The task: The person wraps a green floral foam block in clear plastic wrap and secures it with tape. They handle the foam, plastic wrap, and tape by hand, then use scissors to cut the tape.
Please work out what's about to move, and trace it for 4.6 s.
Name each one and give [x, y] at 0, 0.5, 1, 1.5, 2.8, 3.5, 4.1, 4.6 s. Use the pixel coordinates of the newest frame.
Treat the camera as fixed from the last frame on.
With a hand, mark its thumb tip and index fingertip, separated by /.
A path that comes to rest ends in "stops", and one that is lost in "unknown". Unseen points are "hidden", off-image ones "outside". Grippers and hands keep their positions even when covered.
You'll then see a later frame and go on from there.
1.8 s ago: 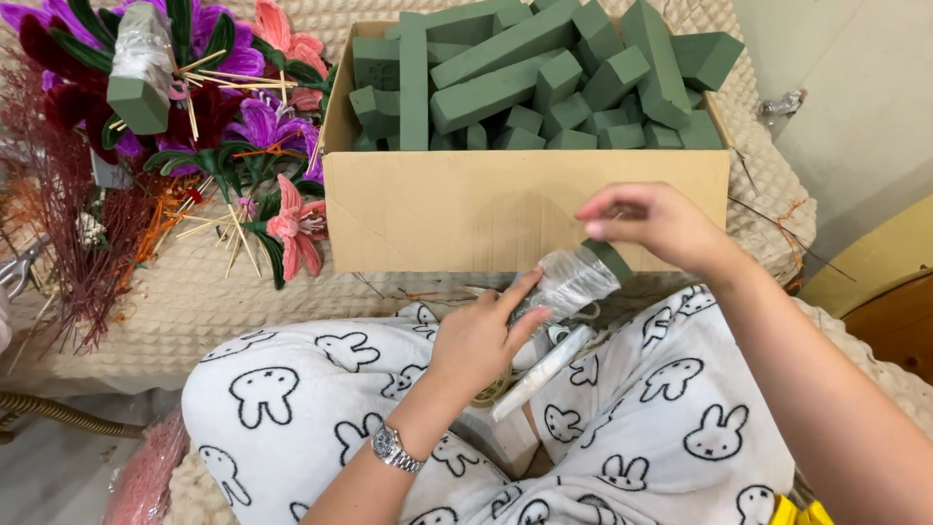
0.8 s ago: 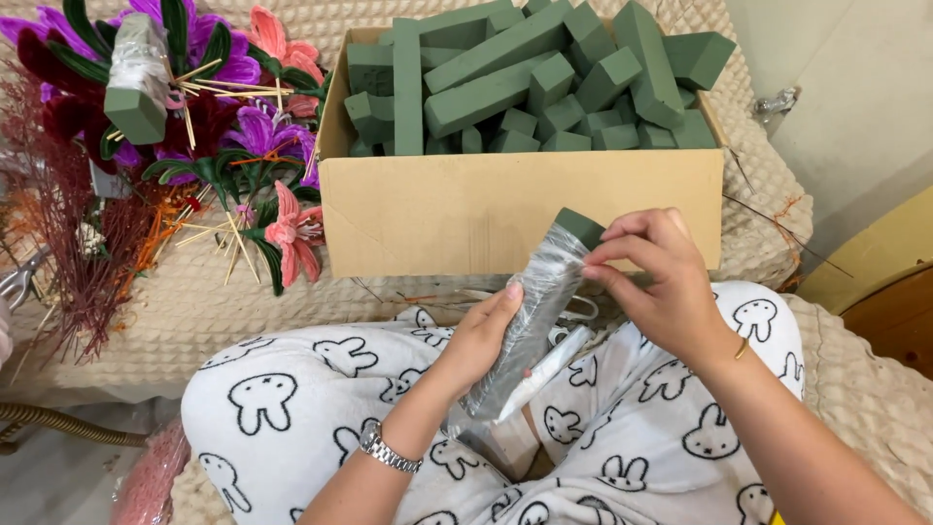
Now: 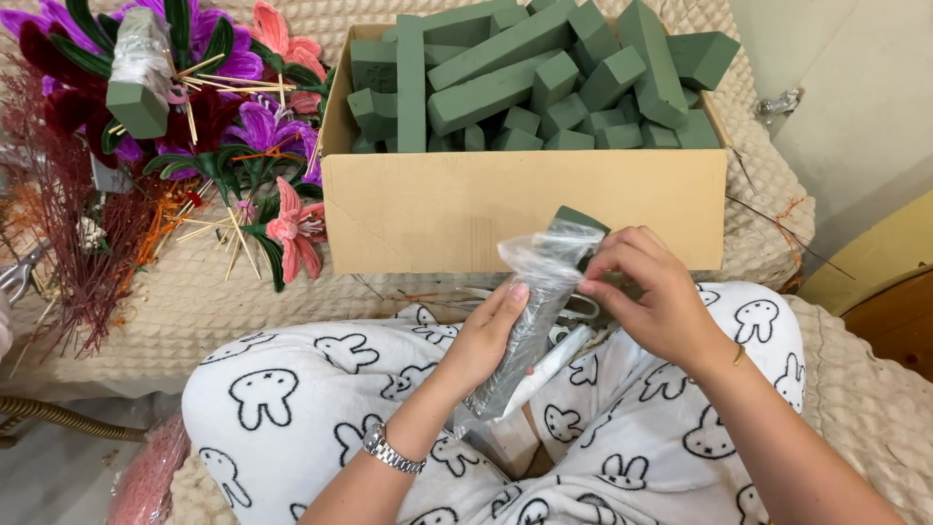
green foam block in clear plastic wrap: [536, 315] [540, 317] [544, 322] [566, 325] [582, 317] [510, 316] [523, 319] [522, 318]
left hand: [525, 285]/[527, 272] [527, 289]/[538, 277] [537, 298]/[544, 291] [565, 331]/[547, 292] [574, 344]/[580, 292] [514, 278]/[532, 287] [516, 279]/[538, 314] [513, 276]/[533, 314]
right hand: [579, 280]/[584, 277] [599, 267]/[598, 266] [590, 240]/[589, 238] [575, 286]/[576, 276] [569, 277]/[550, 282] [551, 230]/[545, 214] [578, 239]/[564, 243] [563, 252]/[547, 220]

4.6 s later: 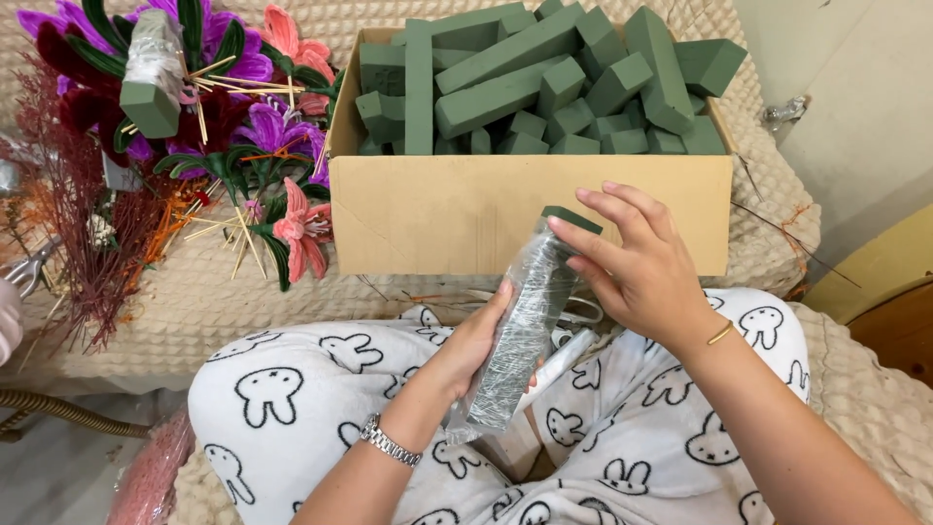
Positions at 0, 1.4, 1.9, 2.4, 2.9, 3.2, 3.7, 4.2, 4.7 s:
left hand: [517, 279]/[537, 317] [514, 293]/[548, 319] [498, 275]/[547, 374] [508, 287]/[542, 317] [524, 290]/[548, 287] [515, 289]/[540, 283] [527, 291]/[544, 276] [528, 288]/[541, 274] [525, 291]/[535, 283]
right hand: [568, 256]/[552, 224] [598, 241]/[607, 241] [588, 252]/[599, 248] [616, 234]/[626, 224] [585, 237]/[583, 235] [589, 241]/[590, 238] [593, 244]/[599, 247] [589, 246]/[583, 245] [603, 242]/[596, 239]

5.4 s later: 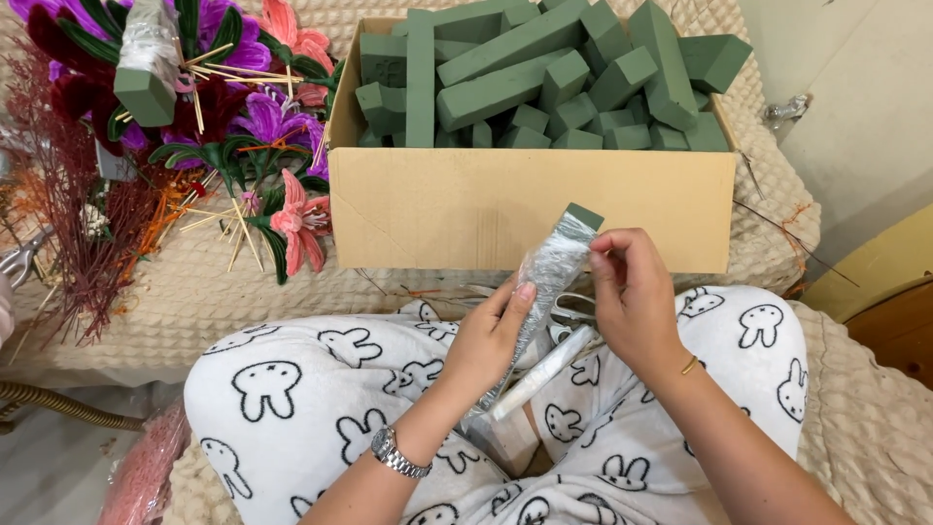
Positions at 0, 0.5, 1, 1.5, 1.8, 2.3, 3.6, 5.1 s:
green foam block in clear plastic wrap: [536, 306] [539, 308] [541, 306] [538, 312] [538, 315] [542, 321] [542, 330] [448, 270]
left hand: [533, 282]/[534, 264] [535, 285]/[542, 272] [536, 288]/[533, 270] [535, 285]/[544, 274] [522, 284]/[544, 284] [536, 283]/[562, 305] [528, 281]/[564, 341] [415, 239]/[450, 264]
right hand: [597, 252]/[595, 250] [604, 237]/[603, 238] [602, 244]/[610, 252] [597, 239]/[595, 241] [601, 246]/[608, 240] [607, 244]/[608, 246] [604, 277]/[592, 233] [444, 379]/[453, 344]

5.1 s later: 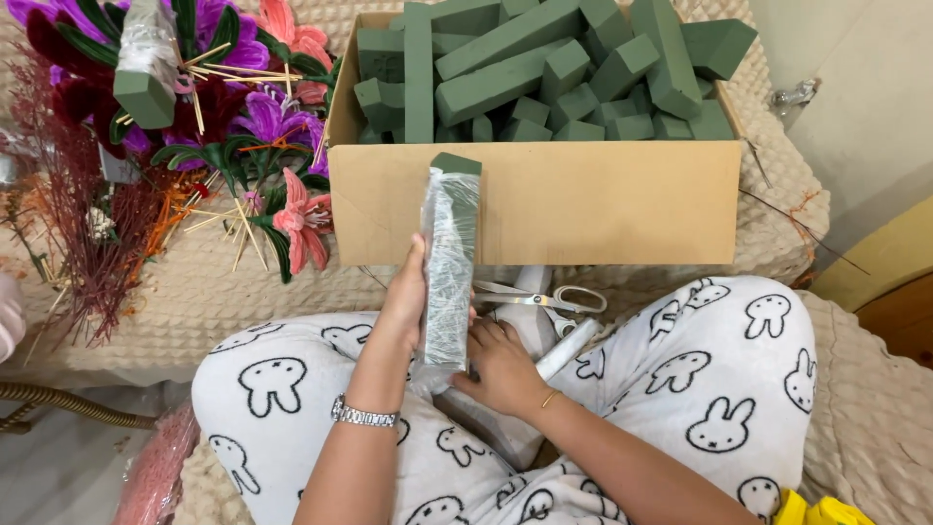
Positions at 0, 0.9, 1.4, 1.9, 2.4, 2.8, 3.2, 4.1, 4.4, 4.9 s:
green foam block in clear plastic wrap: [450, 265] [457, 274] [511, 268] [544, 278] [551, 283] [524, 307] [518, 301] [534, 317] [555, 338] [580, 342]
roll of clear yellowish tape: hidden [510, 411] [626, 329] [619, 320] [627, 313] [580, 303] [577, 280] [630, 259] [642, 265] [551, 254]
left hand: [416, 236]/[453, 260] [446, 229]/[460, 249] [503, 268]/[497, 255] [530, 292]/[521, 261] [536, 295]/[533, 263] [504, 272]/[525, 282] [492, 270]/[530, 296] [512, 275]/[548, 320] [535, 297]/[579, 335] [548, 297]/[601, 343]
right hand: [449, 375]/[457, 340] [466, 342]/[465, 375] [602, 271]/[590, 295] [578, 260]/[579, 280] [593, 256]/[596, 273] [607, 320]/[610, 257] [570, 331]/[574, 307] [652, 256]/[629, 245] [621, 263]/[627, 245] [605, 265]/[587, 230]

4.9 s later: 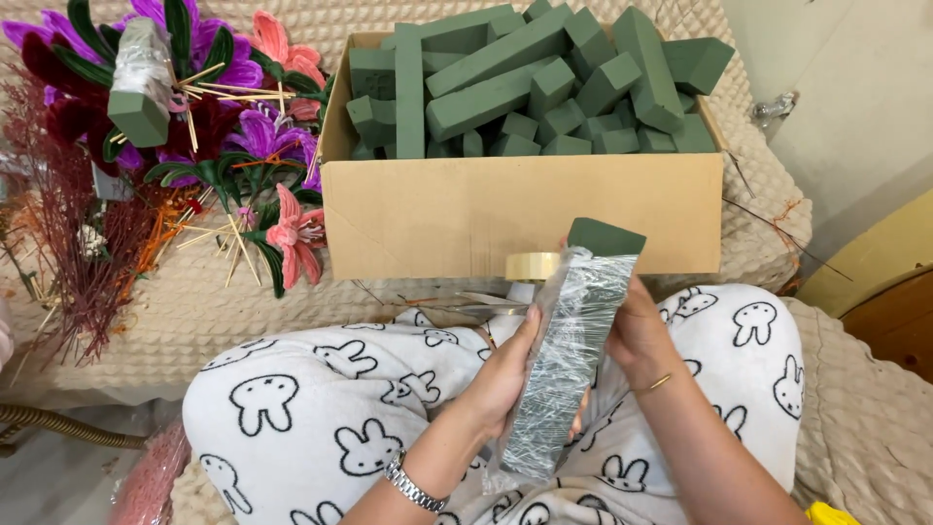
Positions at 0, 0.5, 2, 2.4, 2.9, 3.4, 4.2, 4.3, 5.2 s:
green foam block in clear plastic wrap: [569, 353] [558, 355] [549, 263] [501, 216] [520, 192] [511, 228] [562, 257] [576, 267] [549, 308]
roll of clear yellowish tape: [539, 267] [520, 273] [509, 307] [551, 283] [569, 313] [595, 298] [584, 326] [572, 341] [600, 330]
left hand: [536, 309]/[589, 353] [528, 310]/[582, 369] [547, 311]/[534, 253] [494, 221]/[548, 195] [514, 237]/[495, 175] [480, 235]/[496, 215] [535, 277]/[538, 225] [550, 292]/[549, 241] [522, 282]/[546, 262]
right hand: [591, 277]/[574, 243] [574, 287]/[582, 273] [577, 339]/[567, 322] [567, 305]/[552, 289] [576, 344]/[563, 338] [613, 324]/[586, 313] [586, 305]/[605, 237] [580, 306]/[598, 229] [596, 296]/[622, 270]

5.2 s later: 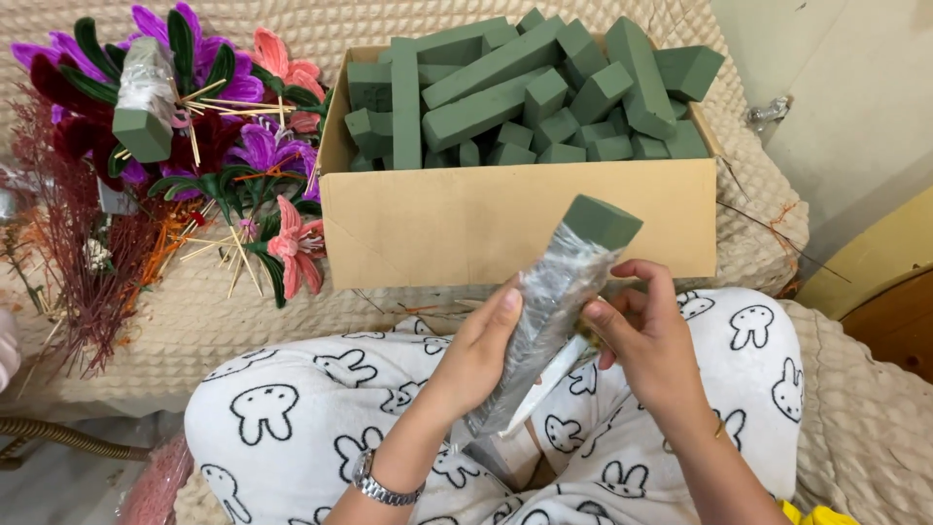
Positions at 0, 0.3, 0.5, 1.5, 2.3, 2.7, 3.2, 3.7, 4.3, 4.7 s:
green foam block in clear plastic wrap: [542, 315] [536, 323] [540, 329] [539, 331] [518, 361] [529, 350] [526, 353] [531, 311] [577, 331] [549, 314]
roll of clear yellowish tape: [595, 335] [588, 340] [592, 340] [606, 343] [563, 328] [561, 313] [552, 329] [500, 330] [527, 383] [520, 384]
left hand: [515, 289]/[539, 269] [508, 295]/[545, 291] [511, 300]/[547, 301] [475, 276]/[509, 291] [506, 272]/[533, 300] [476, 275]/[512, 275] [460, 277]/[496, 282] [464, 270]/[484, 265] [554, 377]/[525, 329] [559, 356]/[545, 306]
right hand: [589, 302]/[615, 276] [578, 314]/[588, 293] [583, 321]/[582, 310] [578, 315]/[587, 310] [569, 320]/[568, 312] [594, 296]/[565, 304] [571, 302]/[559, 278] [542, 333]/[534, 288] [593, 289]/[564, 309] [559, 366]/[549, 273]

